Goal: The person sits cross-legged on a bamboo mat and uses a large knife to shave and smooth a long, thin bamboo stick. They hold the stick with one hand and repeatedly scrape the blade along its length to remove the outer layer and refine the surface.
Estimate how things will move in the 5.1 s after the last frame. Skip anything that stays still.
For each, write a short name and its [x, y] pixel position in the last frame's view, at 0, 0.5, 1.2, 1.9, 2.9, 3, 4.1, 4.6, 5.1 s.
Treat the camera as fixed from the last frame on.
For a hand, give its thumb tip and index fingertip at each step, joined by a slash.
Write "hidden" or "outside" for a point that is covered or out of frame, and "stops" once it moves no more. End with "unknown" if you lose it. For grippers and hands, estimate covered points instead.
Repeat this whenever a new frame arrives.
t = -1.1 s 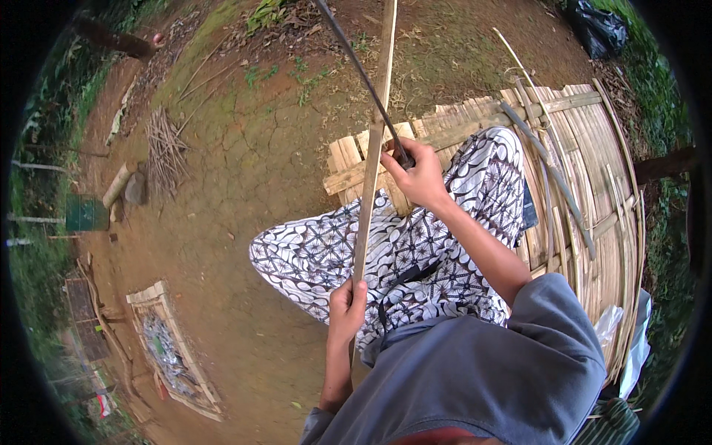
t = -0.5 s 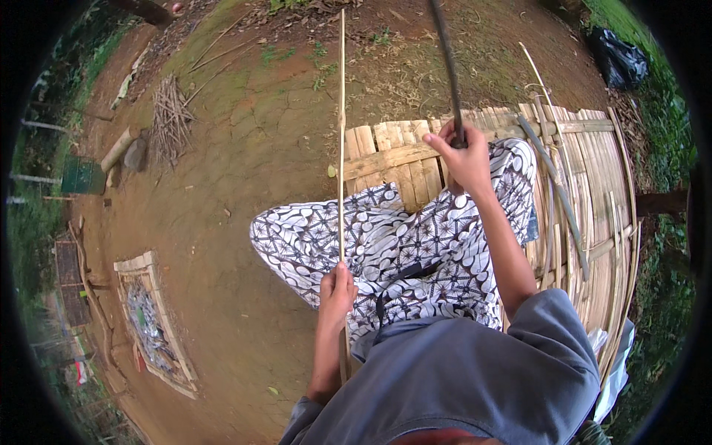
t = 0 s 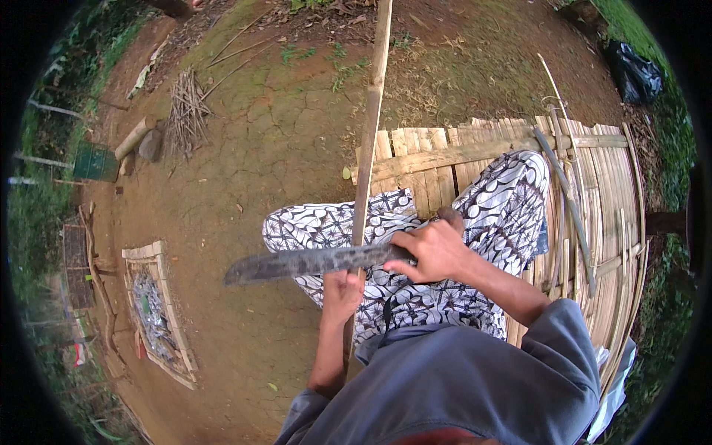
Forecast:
large knife with wooden handle: [339, 259] [349, 265] [361, 267] [362, 257] [384, 254] [384, 255] [362, 257] [360, 253] [338, 289]
long thin bamboo stick: [365, 178] [350, 185] [356, 179] [363, 187] [362, 161] [362, 161] [377, 194] [368, 212] [349, 215]
left hand: [355, 273]/[364, 264] [366, 267]/[364, 273] [369, 274]/[371, 286] [379, 263]/[383, 270] [370, 260]/[367, 287] [370, 260]/[367, 287] [391, 260]/[386, 270] [379, 263]/[373, 270] [389, 284]/[366, 282]
right hand: [389, 269]/[402, 244] [389, 278]/[402, 249] [399, 278]/[410, 255] [405, 268]/[420, 245] [531, 225]/[547, 218] [531, 225]/[546, 218] [422, 265]/[436, 240] [413, 246]/[432, 227] [390, 275]/[409, 254]

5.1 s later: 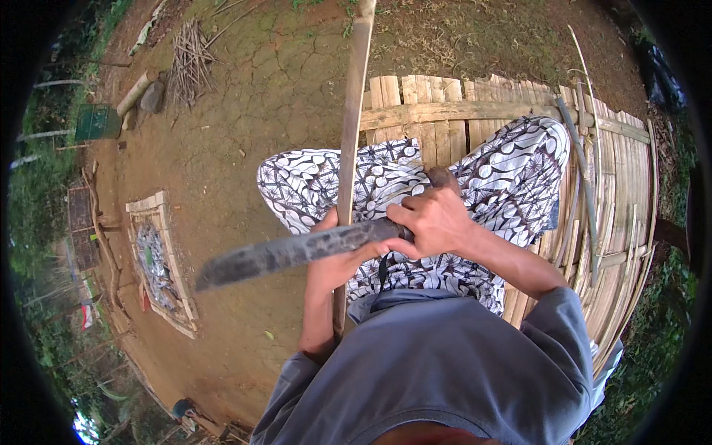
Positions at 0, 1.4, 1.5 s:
large knife with wooden handle: [332, 241] [357, 120] [340, 218]
left hand: [386, 241]/[362, 236] [363, 233]/[353, 234] [361, 235]/[354, 236]
right hand: [389, 230]/[412, 210] [408, 169]/[423, 167] [404, 193]/[422, 182]

